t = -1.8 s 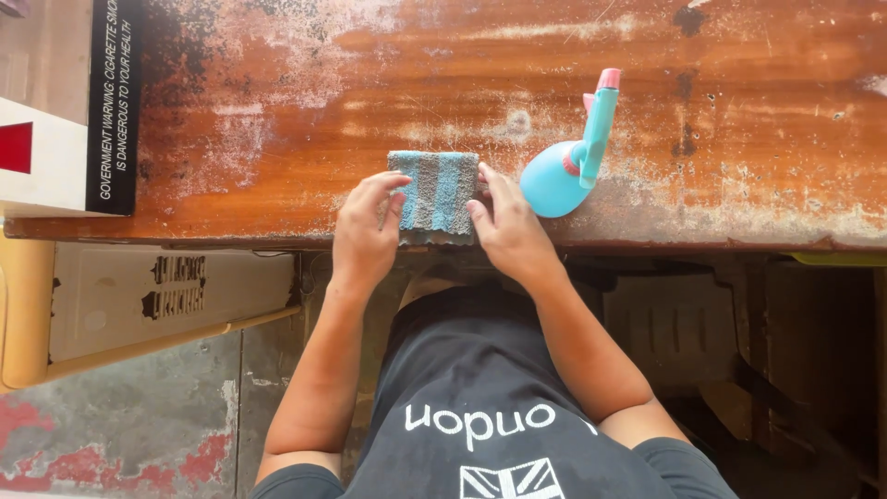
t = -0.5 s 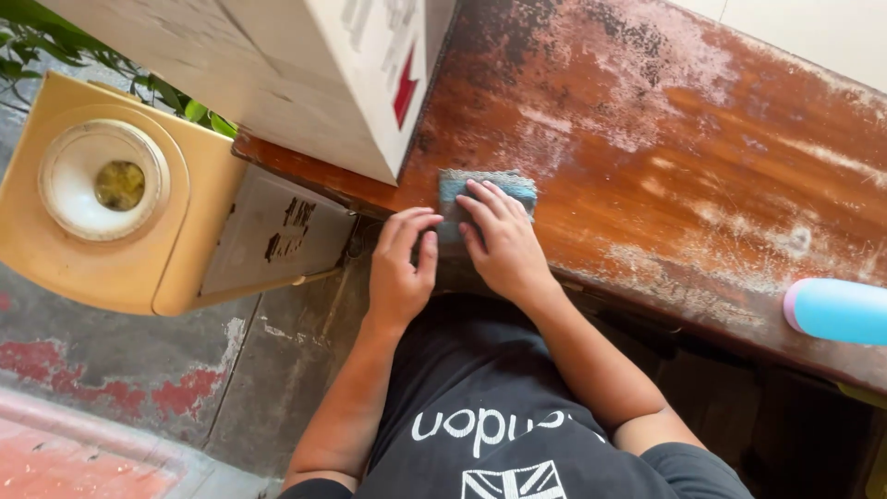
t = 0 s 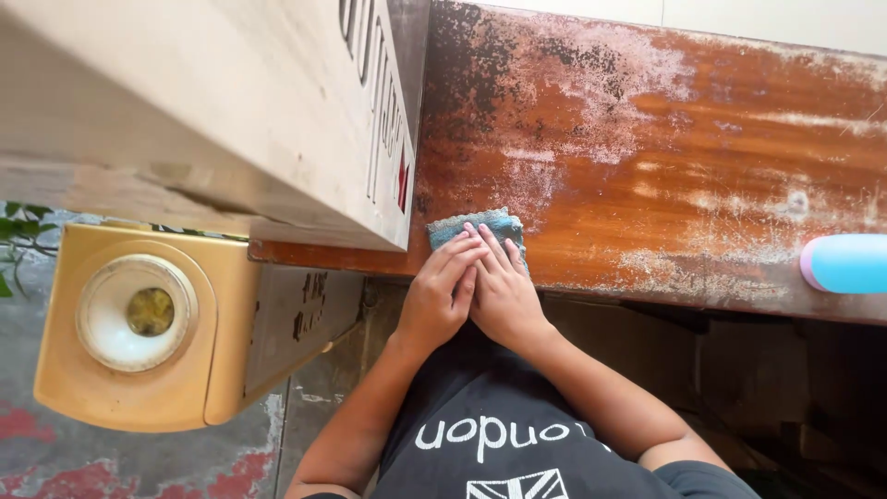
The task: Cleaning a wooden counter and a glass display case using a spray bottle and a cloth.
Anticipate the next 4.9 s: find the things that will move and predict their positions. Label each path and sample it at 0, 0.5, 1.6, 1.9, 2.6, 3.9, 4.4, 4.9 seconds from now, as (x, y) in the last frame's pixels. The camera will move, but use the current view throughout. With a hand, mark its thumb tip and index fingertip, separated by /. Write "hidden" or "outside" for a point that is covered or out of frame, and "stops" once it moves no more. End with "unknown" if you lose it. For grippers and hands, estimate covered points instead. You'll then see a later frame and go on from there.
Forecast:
blue and grey striped cloth: (475, 238) (457, 215) (457, 55) (455, 19) (494, 26) (453, 220) (550, 224) (578, 195)
left hand: (476, 267)/(490, 249) (503, 269)/(472, 215) (498, 83)/(469, 43) (497, 40)/outside (534, 58)/(515, 13) (476, 279)/(457, 221) (585, 294)/(569, 230) (618, 255)/(603, 193)
right hand: (467, 283)/(463, 239) (454, 273)/(436, 227) (461, 110)/(438, 65) (462, 77)/(440, 29) (494, 76)/(480, 28) (435, 270)/(426, 223) (535, 276)/(535, 231) (561, 243)/(563, 202)

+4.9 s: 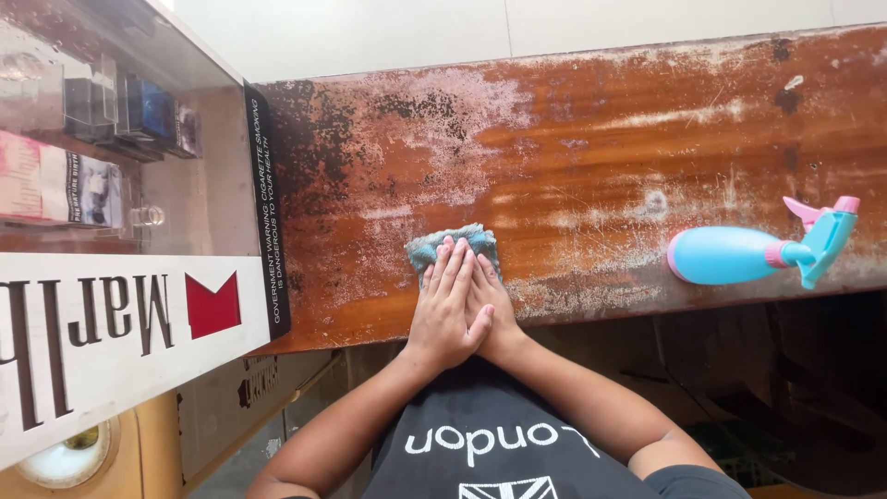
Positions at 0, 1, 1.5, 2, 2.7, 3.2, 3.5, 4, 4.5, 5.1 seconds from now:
blue and grey striped cloth: (452, 254) (439, 91) (443, 81) (473, 125) (488, 252) (390, 293) (324, 307) (382, 285) (465, 261) (332, 256)
left hand: (493, 311)/(470, 252) (472, 126)/(456, 78) (484, 124)/(463, 71) (506, 175)/(490, 121) (518, 323)/(504, 259) (418, 356)/(396, 301) (348, 360)/(316, 314) (434, 349)/(398, 288) (500, 328)/(479, 264) (384, 311)/(341, 261)
right hand: (448, 300)/(443, 259) (433, 132)/(431, 93) (444, 131)/(437, 93) (469, 177)/(462, 134) (479, 305)/(475, 262) (383, 343)/(369, 300) (322, 354)/(298, 317) (391, 335)/(372, 298) (456, 303)/(446, 261) (337, 303)/(306, 267)

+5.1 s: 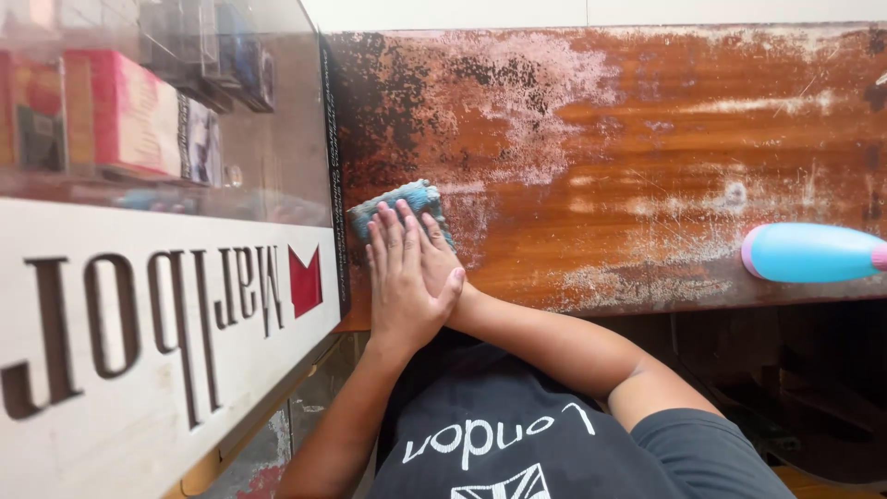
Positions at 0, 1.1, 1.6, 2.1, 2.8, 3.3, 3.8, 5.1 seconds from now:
blue and grey striped cloth: (399, 215) (476, 135) (376, 108) (494, 68) (364, 57) (511, 173) (416, 282) (525, 298)
left hand: (462, 278)/(412, 221) (543, 189)/(510, 142) (440, 140)/(410, 106) (564, 106)/(536, 72) (428, 91)/(395, 55) (578, 251)/(546, 186) (485, 351)/(444, 296) (597, 365)/(547, 312)
right hand: (396, 268)/(367, 226) (461, 184)/(450, 135) (395, 130)/(369, 95) (418, 153)/(400, 105) (459, 170)/(441, 126) (484, 238)/(477, 191) (406, 330)/(382, 290) (524, 337)/(493, 309)

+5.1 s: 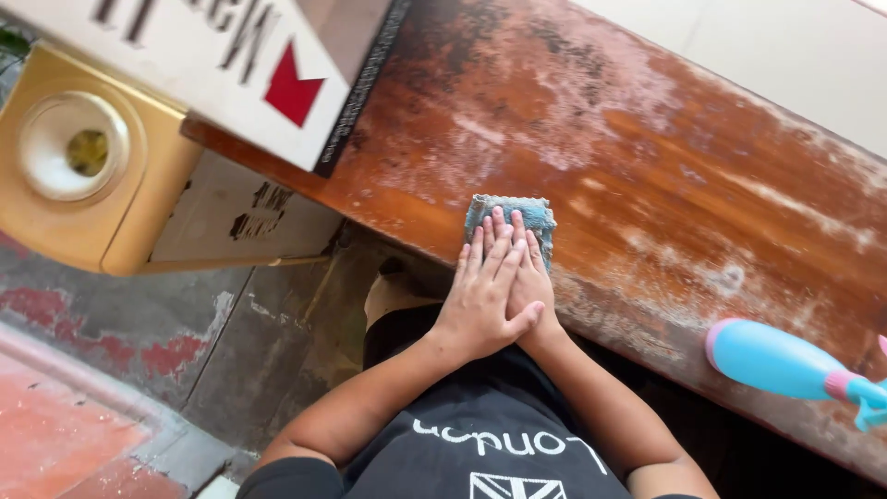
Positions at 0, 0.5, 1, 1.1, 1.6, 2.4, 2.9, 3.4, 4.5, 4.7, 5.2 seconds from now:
blue and grey striped cloth: (510, 226) (384, 212) (379, 226) (391, 231) (524, 294) (783, 374) (723, 370) (500, 355) (200, 302) (203, 292) (239, 213)
blue spray bottle with pink nozzle: (793, 367) (793, 367) (793, 367) (793, 367) (793, 367) (793, 367) (708, 354) (527, 349) (304, 311) (332, 314) (321, 296)
left hand: (541, 311)/(522, 242) (396, 277)/(384, 218) (347, 243)/(375, 240) (365, 248)/(389, 242) (516, 305)/(527, 306) (788, 401)/(790, 390) (726, 389)/(720, 390) (509, 363)/(523, 327) (205, 306)/(212, 310) (212, 299)/(221, 303) (245, 222)/(208, 154)
right hand: (492, 272)/(477, 225) (368, 254)/(354, 211) (352, 281)/(343, 227) (355, 290)/(358, 237) (515, 335)/(517, 307) (837, 408)/outside (751, 397)/outside (520, 379)/(548, 327) (232, 271)/(247, 270) (274, 271)/(287, 272) (261, 264)/(280, 249)

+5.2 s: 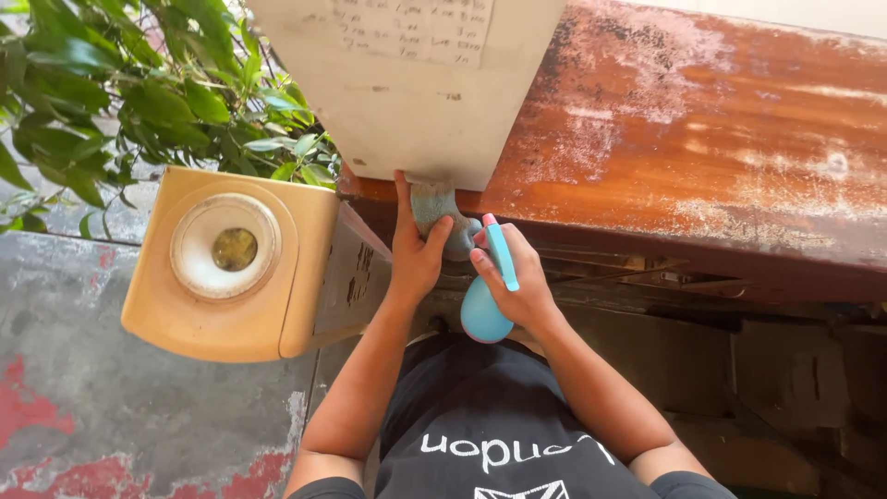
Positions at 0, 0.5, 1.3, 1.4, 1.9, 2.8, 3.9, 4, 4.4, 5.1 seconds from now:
blue and grey striped cloth: (439, 215) (434, 212) (484, 241) (498, 233) (577, 183) (485, 255) (441, 196) (425, 195) (360, 179) (426, 183)
blue spray bottle with pink nozzle: (489, 294) (473, 272) (547, 235) (565, 218) (627, 150) (649, 146) stops
left hand: (454, 218)/(398, 173) (448, 226)/(397, 175) (498, 254)/(493, 240) (516, 252)/(511, 237) (589, 199)/(583, 186) (487, 271)/(482, 255) (458, 262)/(440, 212) (442, 255)/(419, 205) (392, 238)/(358, 190) (469, 241)/(445, 187)
right hand: (472, 254)/(474, 242) (448, 221)/(458, 212) (548, 203)/(553, 178) (563, 192)/(575, 157) (619, 119)/(652, 79) (497, 277)/(511, 252) (428, 229)/(421, 199) (406, 230)/(401, 197) (357, 227)/(348, 190) (426, 225)/(423, 195)

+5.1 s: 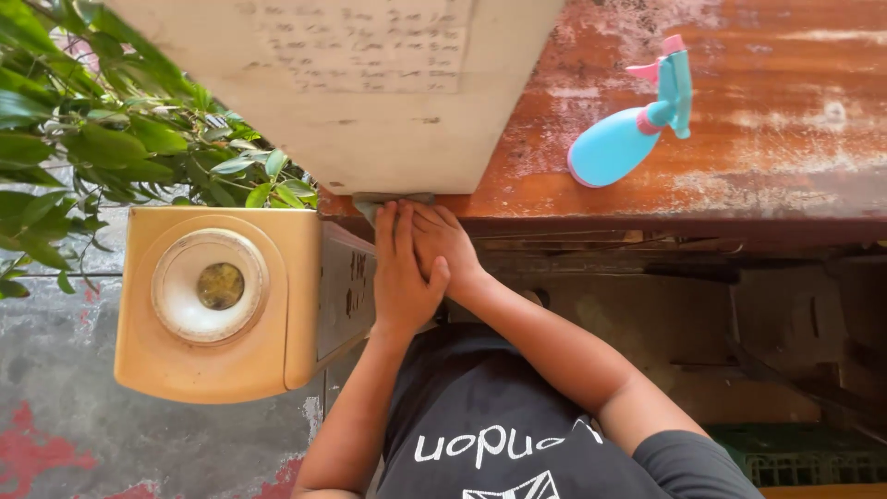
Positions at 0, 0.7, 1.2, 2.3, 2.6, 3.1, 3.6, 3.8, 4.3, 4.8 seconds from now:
blue and grey striped cloth: (391, 205) (460, 213) (334, 215) (523, 212) (622, 207) (662, 235) (606, 208) (570, 189) (607, 173) (743, 242)
blue spray bottle with pink nozzle: (622, 140) (622, 140) (622, 140) (622, 140) (622, 140) (622, 140) (622, 140) (622, 140) (660, 138) (820, 224)
left hand: (444, 260)/(411, 208) (494, 279)/(466, 220) (382, 273)/(341, 224) (576, 250)/(564, 201) (605, 226)/(584, 176) (650, 231)/(638, 211) (582, 205)/(573, 209) (557, 189)/(544, 197) (630, 171)/(614, 169) (768, 243)/(744, 241)
right hand: (398, 247)/(390, 217) (450, 253)/(448, 221) (341, 255)/(327, 227) (554, 221)/(549, 224) (638, 217)/(630, 215) (690, 208)/(676, 189) (632, 204)/(631, 174) (611, 170)/(647, 90) (634, 144)/(634, 108) (808, 222)/(777, 191)

